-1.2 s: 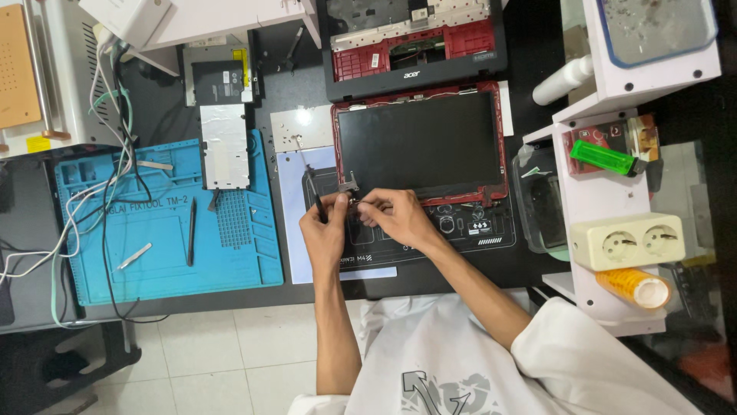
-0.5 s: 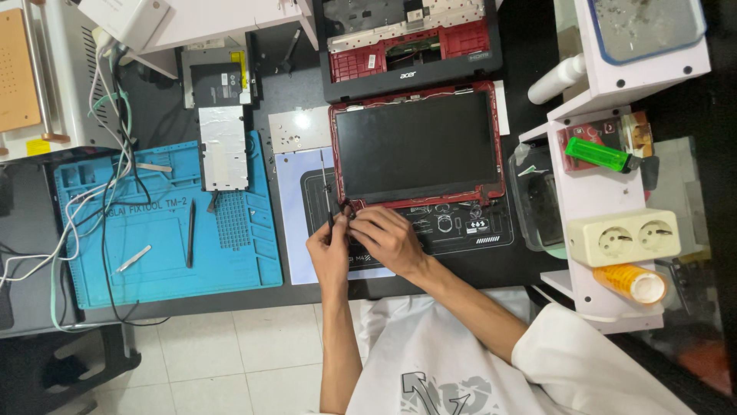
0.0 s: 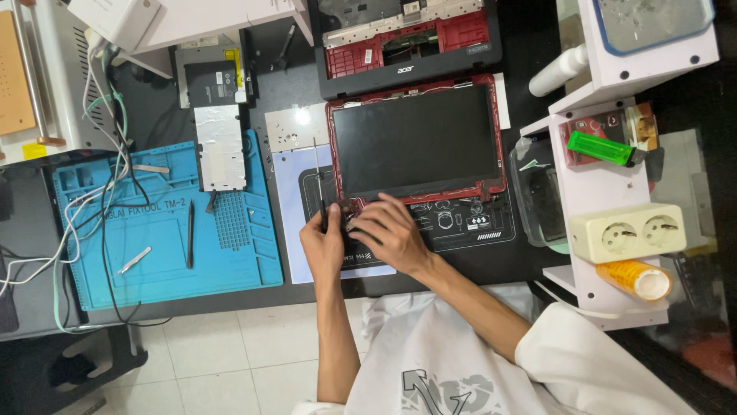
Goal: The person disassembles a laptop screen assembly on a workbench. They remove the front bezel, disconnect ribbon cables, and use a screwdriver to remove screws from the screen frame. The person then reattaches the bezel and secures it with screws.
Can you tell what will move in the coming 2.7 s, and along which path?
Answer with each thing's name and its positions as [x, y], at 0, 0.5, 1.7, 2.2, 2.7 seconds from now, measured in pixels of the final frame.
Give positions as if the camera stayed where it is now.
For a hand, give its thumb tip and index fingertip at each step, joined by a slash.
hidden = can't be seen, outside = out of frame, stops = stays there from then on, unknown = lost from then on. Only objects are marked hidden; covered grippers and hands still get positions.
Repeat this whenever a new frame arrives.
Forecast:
black-handled screwdriver: [321, 193] [339, 184] [331, 178] stops
right hand: [353, 235]/[353, 221] [357, 230]/[350, 197] [353, 232]/[353, 203] stops

